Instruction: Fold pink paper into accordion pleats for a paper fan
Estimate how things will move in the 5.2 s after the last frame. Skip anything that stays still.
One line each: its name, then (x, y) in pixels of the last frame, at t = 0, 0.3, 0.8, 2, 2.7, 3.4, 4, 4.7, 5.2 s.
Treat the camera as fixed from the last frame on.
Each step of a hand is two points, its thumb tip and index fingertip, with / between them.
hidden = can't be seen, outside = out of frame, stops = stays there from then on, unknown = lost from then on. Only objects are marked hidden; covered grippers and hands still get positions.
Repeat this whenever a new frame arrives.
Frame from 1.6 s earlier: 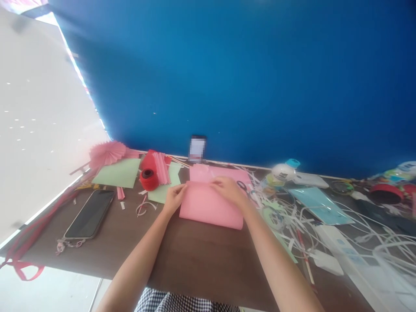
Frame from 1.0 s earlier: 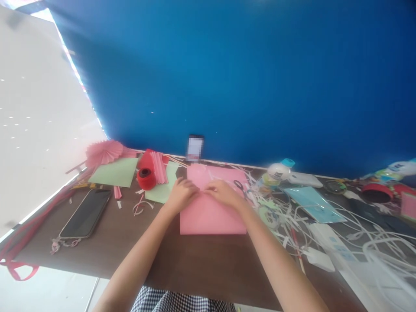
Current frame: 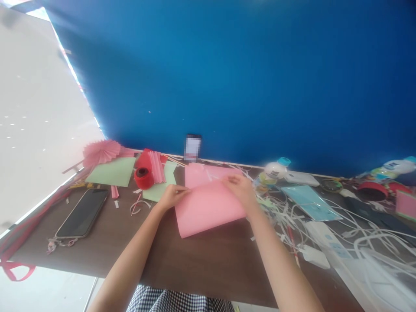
pink paper sheet: (210, 207) (210, 207) (210, 208) (203, 197) stops
left hand: (190, 191)/(192, 193) (190, 191)/(192, 193) (190, 192)/(191, 195) (183, 191)/(184, 192) (188, 196)/(194, 190) (201, 209)/(193, 189) (201, 211)/(193, 190) (201, 210)/(193, 189) (190, 189)/(189, 184)
right hand: (222, 178)/(224, 178) (222, 179)/(224, 177) (221, 178)/(223, 178) (193, 195)/(191, 187) (194, 214)/(194, 196) (203, 218)/(209, 197) (223, 191)/(226, 182) (219, 188)/(220, 191) (226, 179)/(227, 175)

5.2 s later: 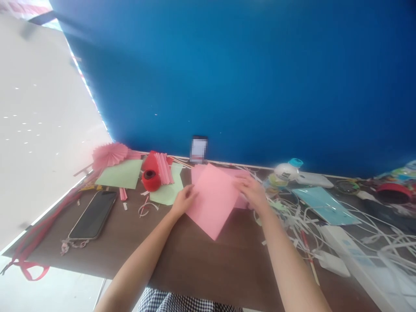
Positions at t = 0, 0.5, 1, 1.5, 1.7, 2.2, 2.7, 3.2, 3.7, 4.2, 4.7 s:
pink paper sheet: (213, 199) (204, 206) (204, 200) (204, 201) stops
black-handled scissors: (247, 190) (247, 190) (252, 193) (250, 178) (247, 172) (222, 198) (220, 196) (217, 190) (218, 182) (215, 170) (214, 165)
left hand: (197, 191)/(196, 187) (191, 190)/(192, 196) (211, 216)/(214, 200) (215, 217)/(218, 208) (214, 216)/(216, 204) (213, 217)/(215, 203) stops
right hand: (234, 182)/(235, 177) (241, 191)/(237, 191) (250, 201)/(252, 202) (247, 185)/(246, 189) (249, 180)/(246, 178) (234, 202)/(224, 196) (217, 200)/(222, 189) (217, 198)/(220, 194) (219, 190)/(221, 186) (217, 181)/(218, 178) (218, 176)/(216, 171)

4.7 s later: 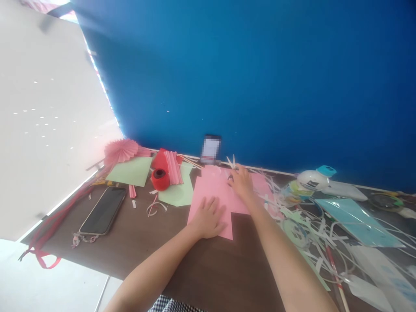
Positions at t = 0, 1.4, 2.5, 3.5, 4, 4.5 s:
pink paper sheet: (211, 205) (208, 200) (210, 200) (203, 193) stops
black-handled scissors: (233, 170) (235, 221) (236, 220) (249, 207) (243, 209) (242, 208)
left hand: (226, 223)/(226, 206) (215, 209)/(217, 196) (220, 215)/(218, 198) (217, 207)/(215, 211) stops
right hand: (230, 179)/(229, 174) (231, 218)/(224, 214) (240, 226)/(226, 220) (246, 209)/(245, 201) (246, 215)/(250, 216) (248, 210)/(241, 216)

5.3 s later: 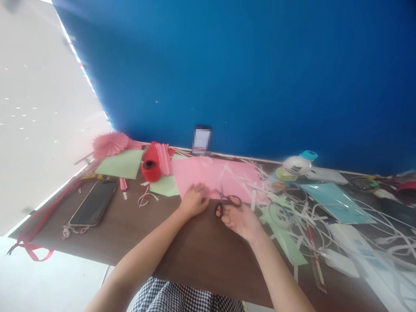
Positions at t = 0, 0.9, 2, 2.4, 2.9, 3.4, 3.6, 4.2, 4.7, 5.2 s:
pink paper sheet: (195, 179) (195, 176) (198, 182) (199, 184) (209, 186) (207, 196) (204, 196) (207, 203) (205, 204) (204, 204)
black-handled scissors: (224, 199) (225, 196) (232, 216) (237, 200) (252, 192) (243, 181) stops
right hand: (228, 198)/(221, 207) (230, 195)/(225, 204) (228, 207)/(232, 216) (243, 195)/(240, 204) (248, 193)/(252, 195) (245, 184)/(244, 185) (222, 177)/(217, 175) (206, 170)/(208, 173) (205, 170)/(203, 171) (205, 171)/(203, 173)

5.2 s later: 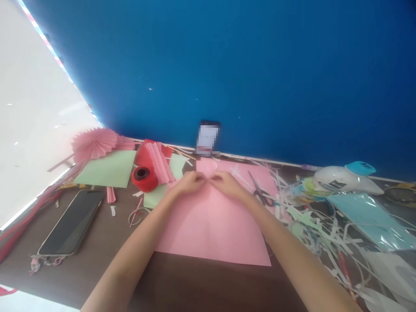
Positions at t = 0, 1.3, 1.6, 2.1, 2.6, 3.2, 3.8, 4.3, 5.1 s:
left hand: (204, 180)/(205, 185) (200, 193)/(200, 179) (199, 192)/(199, 179) (200, 193)/(199, 179) (200, 193)/(200, 182) (200, 197)/(199, 181) stops
right hand: (210, 180)/(208, 182) (217, 191)/(215, 179) (217, 191)/(216, 178) (217, 191)/(216, 178) (225, 199)/(221, 186) unknown

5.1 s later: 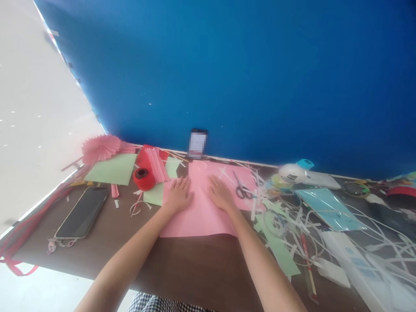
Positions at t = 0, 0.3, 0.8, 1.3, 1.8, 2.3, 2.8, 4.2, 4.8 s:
pink paper sheet: (200, 207) (201, 204) (201, 205) (201, 206) (201, 203) (201, 204) (200, 205) (201, 198) (200, 192)

